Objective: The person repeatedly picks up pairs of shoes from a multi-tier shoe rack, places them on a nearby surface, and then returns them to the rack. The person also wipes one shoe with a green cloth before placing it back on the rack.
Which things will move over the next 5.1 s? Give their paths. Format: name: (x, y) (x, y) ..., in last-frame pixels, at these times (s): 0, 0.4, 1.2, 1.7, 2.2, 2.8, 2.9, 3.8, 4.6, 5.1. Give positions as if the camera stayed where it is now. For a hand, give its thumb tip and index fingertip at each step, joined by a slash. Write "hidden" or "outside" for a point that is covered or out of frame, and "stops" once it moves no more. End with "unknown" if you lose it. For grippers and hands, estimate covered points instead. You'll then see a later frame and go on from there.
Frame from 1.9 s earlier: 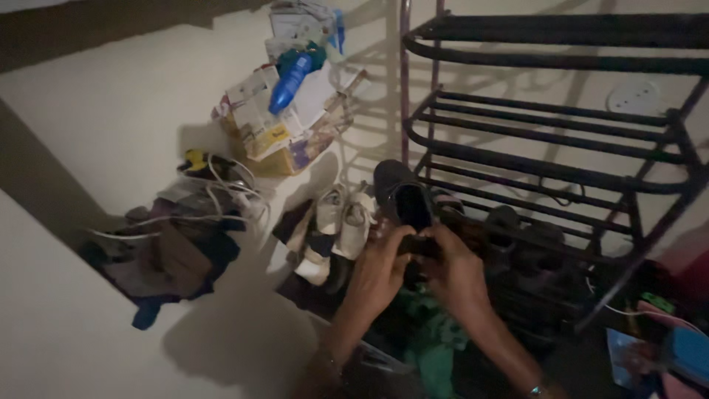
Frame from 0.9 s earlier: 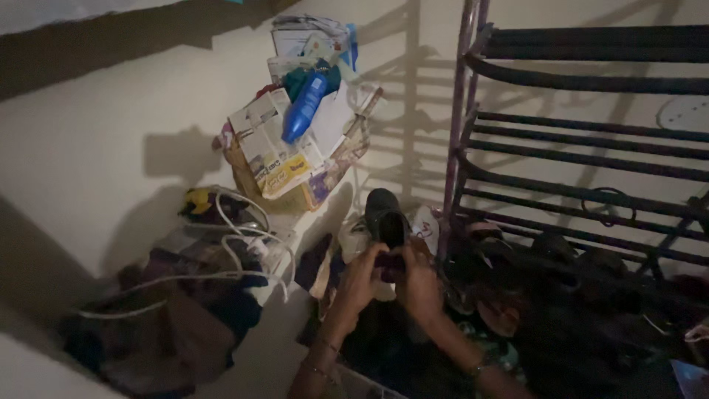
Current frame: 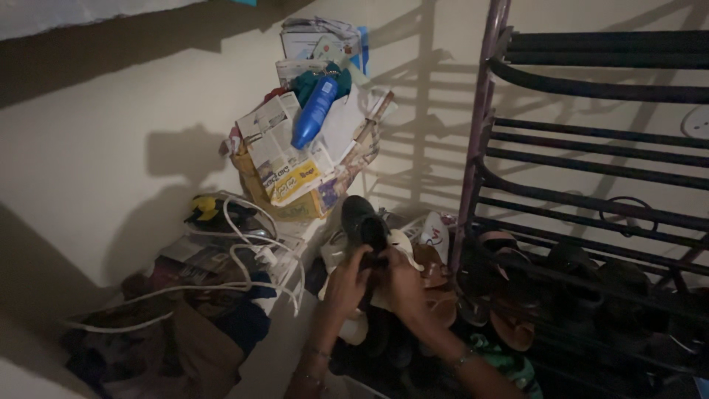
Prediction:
black shoe: (363, 226) (367, 231) (369, 246) stops
black sandal with pink straps: (503, 253) (503, 253) (503, 253) (503, 253) (503, 253) (503, 253) (503, 253) (500, 253) (489, 259) (478, 286)
black shoe: (574, 273) (574, 273) (574, 273) (574, 273) (574, 273) (574, 273) (574, 273) (556, 268) (558, 274) (544, 303)
left hand: (368, 270)/(368, 246) (361, 275)/(368, 245) (403, 279)/(403, 247) (473, 301)/(482, 262) (536, 305)/(536, 271) (534, 325)/(523, 284) (523, 315)/(521, 280) (503, 279)/(490, 265) (494, 278)/(482, 279) (473, 302)/(467, 310)
right hand: (377, 271)/(385, 253) (381, 280)/(377, 251) (410, 294)/(405, 258) (468, 305)/(474, 271) (533, 321)/(541, 291) (557, 321)/(569, 290) (553, 318)/(569, 290) (546, 312)/(546, 290) (540, 317)/(543, 291) (535, 340)/(536, 315)

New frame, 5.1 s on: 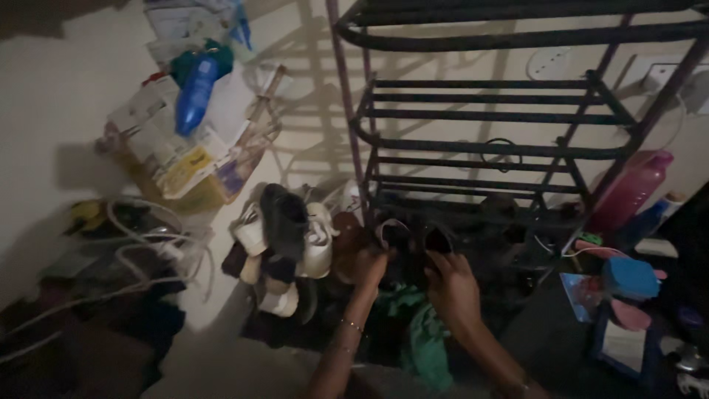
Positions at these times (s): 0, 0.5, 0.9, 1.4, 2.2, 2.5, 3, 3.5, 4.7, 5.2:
black sandal with pink straps: (392, 236) (348, 244) (289, 222) (255, 210) (264, 211) (259, 203) (250, 203) (247, 192) hidden (252, 198)
black shoe: (436, 238) (395, 257) (331, 239) (292, 200) (277, 183) (271, 178) (269, 181) (265, 180) (269, 195) (269, 195)
left hand: (392, 251)/(388, 259) (347, 275)/(343, 285) (289, 243)/(290, 246) (253, 222)/(254, 223) (258, 218)/(255, 219) (253, 216)/(254, 221) (256, 211)/(248, 204) (261, 211)/(254, 188) (311, 212)/(306, 191) (394, 223)/(395, 209)
right hand: (432, 271)/(432, 250) (394, 299)/(396, 272) (338, 277)/(333, 252) (298, 235)/(293, 212) (281, 207)/(275, 188) (269, 207)/(261, 189) (262, 208)/(253, 191) (263, 210)/(257, 198) (324, 223)/(313, 197) (399, 242)/(396, 213)

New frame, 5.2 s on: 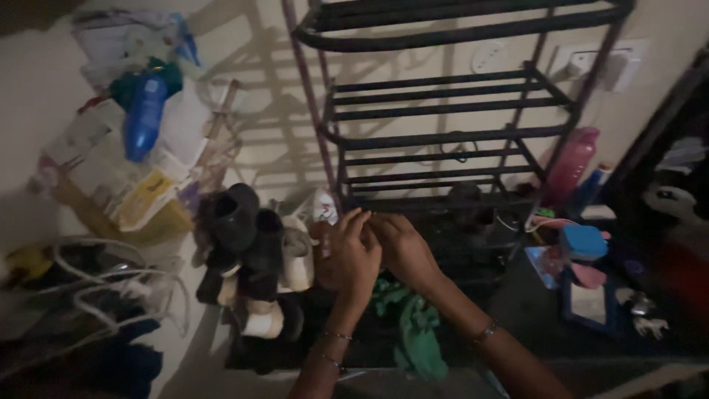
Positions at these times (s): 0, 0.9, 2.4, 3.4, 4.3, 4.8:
dark brown sandal: (470, 213) (470, 213) (468, 207) (459, 233) (356, 255) (311, 232)
left hand: (367, 225)/(366, 211) (449, 242)/(449, 227) (467, 244)/(470, 220) (443, 257)/(453, 241) (361, 290)/(363, 274) (310, 270)/(314, 251)
right hand: (375, 243)/(368, 215) (459, 256)/(455, 235) (476, 242)/(481, 221) (461, 262)/(464, 242) (374, 295)/(376, 274) (332, 270)/(330, 252)

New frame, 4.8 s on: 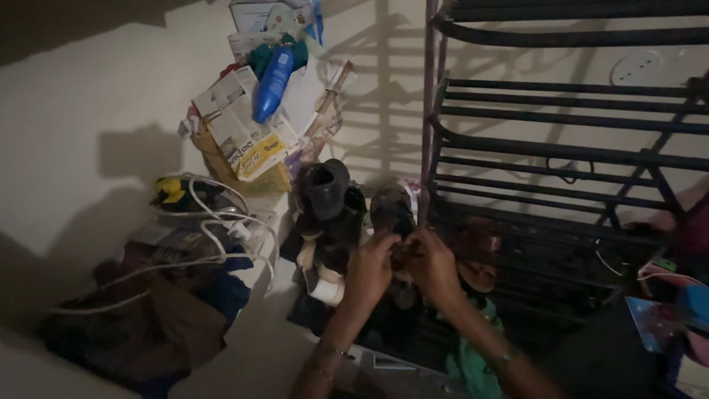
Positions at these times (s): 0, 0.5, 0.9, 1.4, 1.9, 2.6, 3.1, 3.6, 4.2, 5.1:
left hand: (387, 253)/(396, 235) (395, 242)/(400, 225) (394, 234)/(397, 220) (398, 237)/(411, 220) (398, 229)/(408, 213) (407, 235)/(402, 215) (455, 259)/(449, 244) (475, 303)/(470, 297) (484, 301)/(473, 270) (464, 257)/(458, 239)
right hand: (408, 258)/(411, 240) (412, 243)/(416, 229) (411, 234)/(410, 220) (413, 234)/(416, 216) (423, 247)/(424, 214) (426, 252)/(431, 218) (481, 275)/(475, 251) (496, 312)/(485, 291) (489, 300)/(494, 273) (471, 262)/(480, 240)

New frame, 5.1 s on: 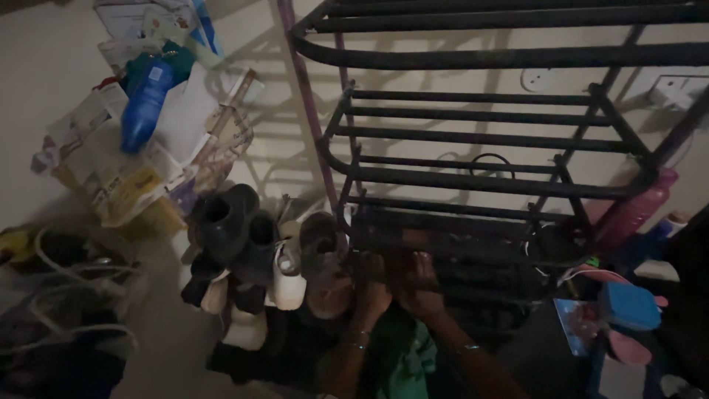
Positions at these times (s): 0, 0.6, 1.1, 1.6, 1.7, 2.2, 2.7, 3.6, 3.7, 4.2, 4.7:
grey flip-flop: (369, 259) (373, 269) (369, 269) (367, 301) (369, 305) (374, 302) (364, 320) (243, 307) (238, 298) (226, 282) (242, 246)
tan leather sandal: (409, 268) (411, 282) (414, 288) (415, 315) (416, 320) (419, 330) (424, 344) (365, 301) (352, 288) (316, 246) (298, 218)
left hand: (389, 278)/(382, 260) (384, 274)/(387, 260) (386, 285)/(388, 296) (380, 320)/(376, 326) (375, 325)/(372, 327) (363, 329)/(364, 330) (350, 348)/(352, 332) (241, 322)/(237, 303) (226, 314)/(231, 300) (201, 291)/(210, 273) (223, 234)/(227, 227)
right hand: (397, 284)/(403, 260) (409, 259)/(426, 243) (417, 275)/(425, 269) (427, 298)/(443, 290) (427, 302)/(439, 294) (444, 314)/(445, 310) (448, 325)/(448, 319) (416, 312)/(404, 306) (407, 299)/(389, 292) (361, 261)/(354, 251) (317, 213)/(316, 205)

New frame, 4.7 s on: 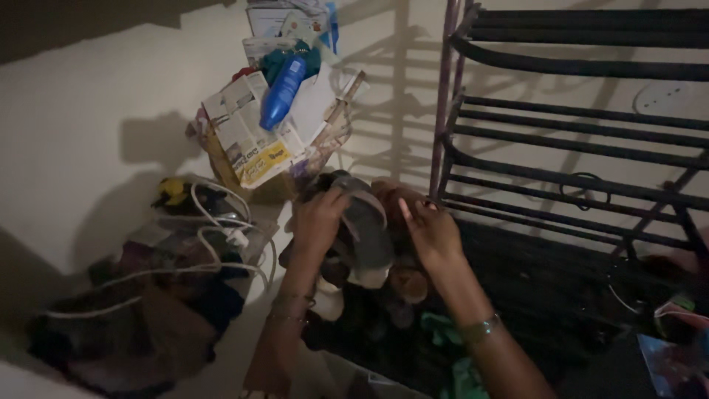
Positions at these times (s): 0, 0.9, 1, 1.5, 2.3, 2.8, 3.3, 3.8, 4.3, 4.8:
black shoe: (323, 183) (323, 183) (323, 183) (323, 183) (344, 195) (347, 197) (343, 187) (382, 198) (404, 216) (404, 212)
grey flip-flop: (361, 219) (363, 201) (365, 202) (389, 205) (382, 212) (385, 215) (395, 229) (395, 229) hidden hidden
left hand: (342, 208)/(346, 202) (339, 187)/(352, 182) (343, 185)/(355, 183) (367, 194)/(374, 184) (356, 215)/(336, 190) (359, 215)/(337, 199) (356, 216)/(336, 206) (387, 252)/(378, 241) (416, 276)/(405, 255) (392, 242)/(402, 230)
right hand: (421, 203)/(421, 197) (420, 191)/(414, 186) (419, 194)/(413, 190) (411, 195)/(402, 202) (392, 229)/(394, 206) (394, 234)/(403, 209) (439, 252)/(446, 229) (411, 239)/(419, 223) (419, 236)/(428, 236) (432, 237)/(437, 226)

